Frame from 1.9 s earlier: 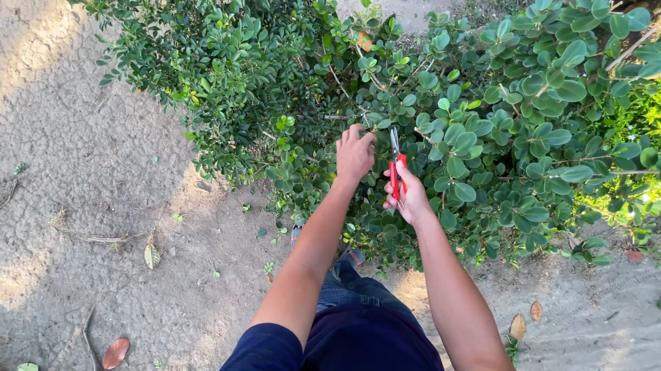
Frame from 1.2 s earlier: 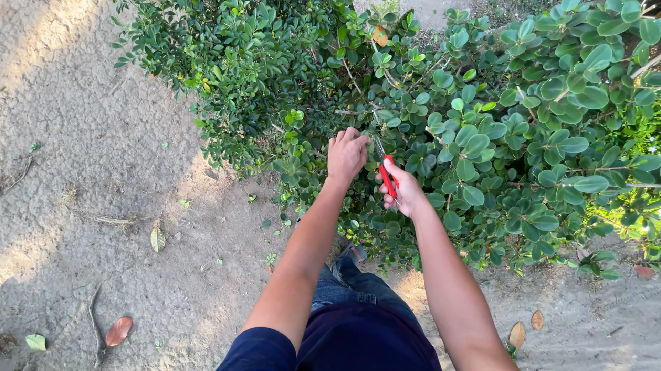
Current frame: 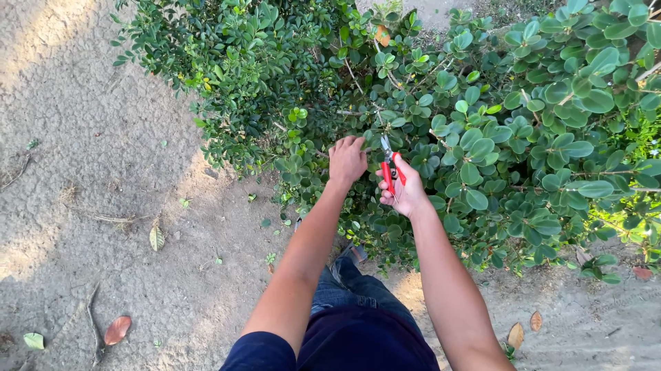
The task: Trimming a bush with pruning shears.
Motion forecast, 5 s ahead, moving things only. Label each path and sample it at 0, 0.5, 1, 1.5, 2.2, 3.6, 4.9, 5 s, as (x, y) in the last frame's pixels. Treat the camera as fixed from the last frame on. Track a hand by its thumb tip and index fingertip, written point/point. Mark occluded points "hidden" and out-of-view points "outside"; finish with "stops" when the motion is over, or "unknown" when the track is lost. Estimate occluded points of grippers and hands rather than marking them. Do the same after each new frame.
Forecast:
red-handled pruning shears: (390, 165) (390, 168) (391, 182) (403, 201) (399, 201) (400, 194) stops
left hand: (362, 153)/(362, 138) (361, 155)/(362, 141) (374, 157)/(371, 148) (384, 164)/(398, 148) (382, 165)/(391, 162) (395, 158)/(398, 153) stops
right hand: (400, 154)/(379, 173) (400, 159)/(382, 176) (400, 175)/(377, 191) (413, 197)/(391, 206) (408, 199)/(384, 205) (414, 193)/(387, 197) (403, 191)/(388, 197) (407, 188)/(389, 196)

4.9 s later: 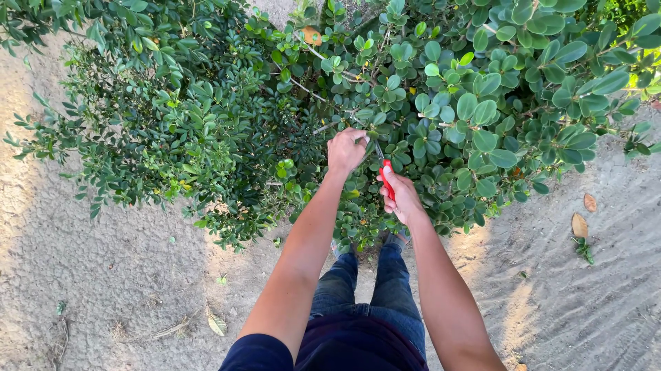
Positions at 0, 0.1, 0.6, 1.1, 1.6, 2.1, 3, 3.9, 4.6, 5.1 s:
red-handled pruning shears: (385, 171) (385, 171) (385, 175) (389, 172) (387, 160) (386, 156) (380, 169) (398, 170) (403, 156) (399, 159)
left hand: (365, 140)/(367, 135) (365, 141)/(368, 135) (361, 142)/(361, 136) (331, 133)/(329, 128) (366, 136)/(368, 124) (363, 136)/(370, 128) (358, 134)/(366, 127) (370, 124)/(373, 122) (376, 112)/(379, 111) (387, 112)/(392, 110)
right hand: (388, 167)/(378, 179) (390, 163)/(378, 178) (386, 172)/(379, 186) (402, 161)/(377, 178) (396, 150)/(377, 168) (391, 141)/(378, 163) (385, 158)/(373, 175) (404, 164)/(390, 176) (400, 161)/(399, 170) (392, 169)/(415, 160)

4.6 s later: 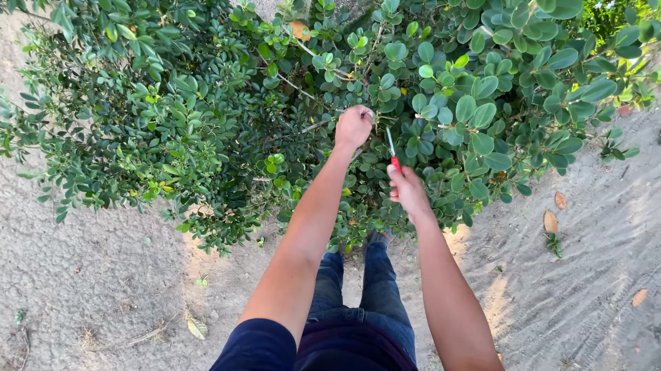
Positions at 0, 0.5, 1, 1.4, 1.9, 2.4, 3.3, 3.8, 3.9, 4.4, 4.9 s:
red-handled pruning shears: (395, 161) (391, 163) (386, 171) (387, 171) (383, 171) (384, 164) (372, 143) (365, 136) stops
left hand: (368, 114)/(370, 113) (380, 115)/(385, 113) (374, 111)/(378, 107) (336, 118)/(338, 114) (333, 126)/(336, 123) (333, 156)/(323, 152) (334, 114)/(335, 110) (341, 117)/(339, 115) stops
right hand: (391, 166)/(390, 174) (384, 174)/(406, 165) (382, 188)/(403, 171) (382, 189)/(406, 170) (380, 189)/(400, 165) (378, 183)/(401, 163) (373, 165)/(392, 139) (369, 158)/(384, 127) (367, 156)/(381, 125) (366, 156)/(377, 116) (372, 153)/(377, 120)

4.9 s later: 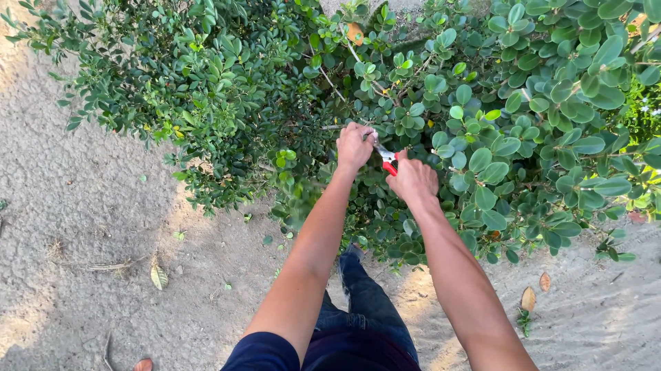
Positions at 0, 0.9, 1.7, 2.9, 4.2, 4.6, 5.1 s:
red-handled pruning shears: (387, 159) (392, 157) (385, 159) (401, 163) (346, 202) (330, 204) (353, 204)
left hand: (375, 136)/(373, 131) (370, 163)/(361, 159) (364, 170)/(360, 165) (339, 152)/(340, 138) (315, 155)/(317, 147) (315, 152)/(317, 145) (328, 153)/(330, 151)
right hand: (392, 180)/(407, 151) (387, 178)/(408, 162) (381, 182)/(400, 169) (389, 180)/(408, 167) (332, 210)/(345, 209) (318, 218)/(343, 208) (343, 209)/(349, 204)

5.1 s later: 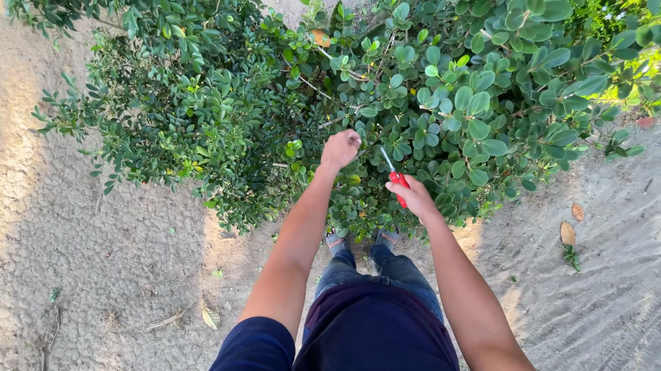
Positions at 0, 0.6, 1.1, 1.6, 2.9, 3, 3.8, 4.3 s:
red-handled pruning shears: (396, 177) (423, 172) (422, 170) (412, 171) (400, 149) (408, 143) (407, 150) (400, 149)
left hand: (357, 141)/(359, 139) (395, 174)/(399, 148) (408, 165)/(398, 150) (376, 139)/(372, 139) (367, 124)/(365, 123) (347, 120)/(340, 111) (377, 133)/(373, 129) (376, 133)/(371, 128)
right hand: (389, 184)/(391, 180) (417, 179)/(416, 181) (411, 179)/(420, 172) (406, 190)/(424, 167) (401, 166)/(412, 143) (402, 161)/(420, 140) (413, 171)/(420, 143) (406, 167)/(413, 138)

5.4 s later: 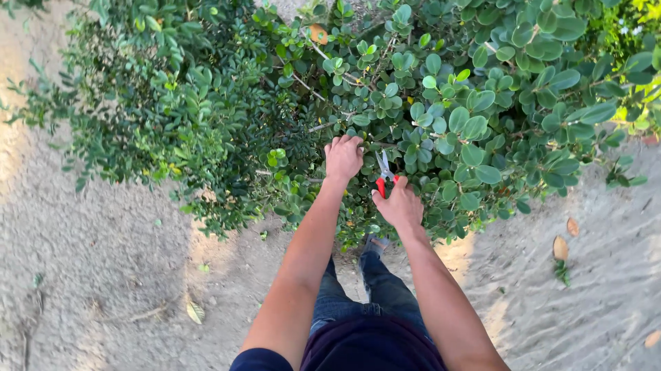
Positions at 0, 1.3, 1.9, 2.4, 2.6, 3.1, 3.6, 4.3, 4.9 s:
red-handled pruning shears: (385, 176) (377, 168) (374, 163) (370, 178) (371, 174) (373, 158) stops
left hand: (358, 150)/(360, 140) (364, 135)/(367, 135) (358, 136)/(361, 135) (360, 134)/(363, 133) (364, 132)/(363, 130) (361, 134)/(361, 130) (361, 132)/(361, 129) (358, 128)/(354, 105) (356, 129)/(353, 105)
right hand: (374, 193)/(401, 182) (362, 179)/(390, 171) (361, 174)/(386, 166) (356, 190)/(385, 179) (358, 186)/(387, 175) (359, 172)/(391, 156) stops

